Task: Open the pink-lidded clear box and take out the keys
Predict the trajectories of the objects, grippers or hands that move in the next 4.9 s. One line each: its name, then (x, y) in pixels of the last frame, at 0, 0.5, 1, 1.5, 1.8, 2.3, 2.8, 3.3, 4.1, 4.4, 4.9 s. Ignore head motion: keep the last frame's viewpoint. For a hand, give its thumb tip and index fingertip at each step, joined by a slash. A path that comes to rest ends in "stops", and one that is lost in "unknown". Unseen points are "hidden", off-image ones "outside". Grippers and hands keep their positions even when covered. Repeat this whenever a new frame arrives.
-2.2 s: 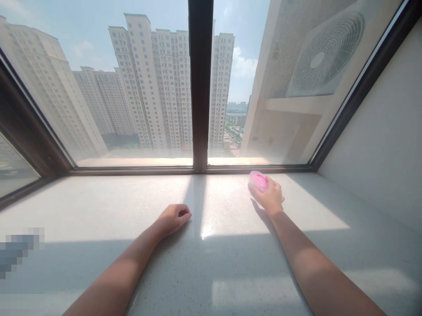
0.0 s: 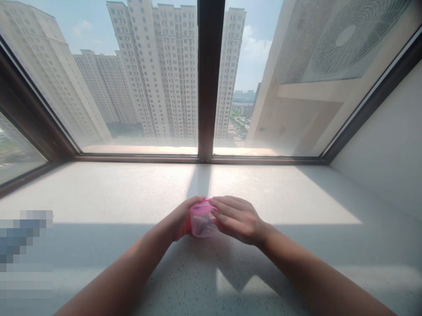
clear plastic box with pink-handled hinged lid: (204, 219) (205, 220) (207, 207) (205, 209) (207, 207) (209, 208) (209, 207) (209, 207) (209, 205) stops
left hand: (206, 198)/(213, 207) (206, 199)/(213, 208) (206, 197)/(212, 193) (204, 199)/(209, 196) (204, 216)/(206, 193) (203, 221)/(203, 186) (204, 216)/(202, 187) (204, 214)/(203, 188) unknown
right hand: (217, 223)/(212, 216) (219, 222)/(210, 217) (215, 227)/(214, 199) (216, 220)/(210, 196) (216, 220)/(210, 197) (219, 211)/(218, 187) (220, 205)/(218, 194) (221, 201)/(219, 193) (230, 181)/(222, 194) (227, 183)/(227, 198) (216, 214)/(216, 212)

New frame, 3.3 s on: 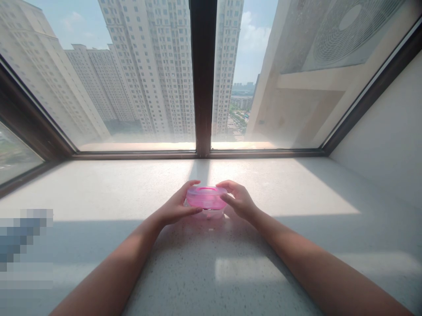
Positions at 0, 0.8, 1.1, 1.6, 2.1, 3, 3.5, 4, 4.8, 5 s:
clear plastic box with pink-handled hinged lid: (206, 202) (206, 199) (206, 200) (206, 198) (205, 198) (205, 199) (200, 188) (169, 169) (161, 166) (161, 167)
pink oval inner tray: (206, 200) (206, 200) (206, 200) (204, 200) (205, 191) (204, 194) (211, 194) (188, 220) (189, 215) (190, 216)
bunch of small metal keys: hidden hidden hidden hidden (205, 205) (196, 203) (196, 195) (168, 177) (177, 173) (177, 175)
right hand: (219, 195)/(216, 188) (228, 175)/(220, 189) (225, 178)/(225, 192) (214, 208)/(213, 206) (219, 199)/(217, 200) (217, 198)/(216, 200) (221, 209)/(219, 208) (200, 226)/(199, 229) stops

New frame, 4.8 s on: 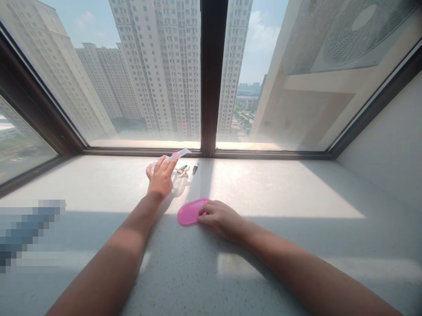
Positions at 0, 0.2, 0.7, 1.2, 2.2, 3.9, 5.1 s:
clear plastic box with pink-handled hinged lid: (167, 163) (167, 164) (171, 164) (167, 162) (182, 154) stops
pink oval inner tray: (193, 212) (194, 212) (194, 211) (192, 212) (191, 211) (191, 204) (179, 186)
left hand: (167, 177)/(177, 158) (168, 177)/(180, 159) (169, 176)/(169, 155) (168, 173)/(171, 155) (180, 164)/(175, 142) (187, 165)/(190, 164) (176, 191)/(176, 191)
right hand: (204, 220)/(201, 225) (204, 220)/(200, 224) (205, 219)/(201, 223) (204, 218)/(199, 223) (204, 217)/(197, 222) (205, 219)/(192, 210) (218, 196)/(215, 179)

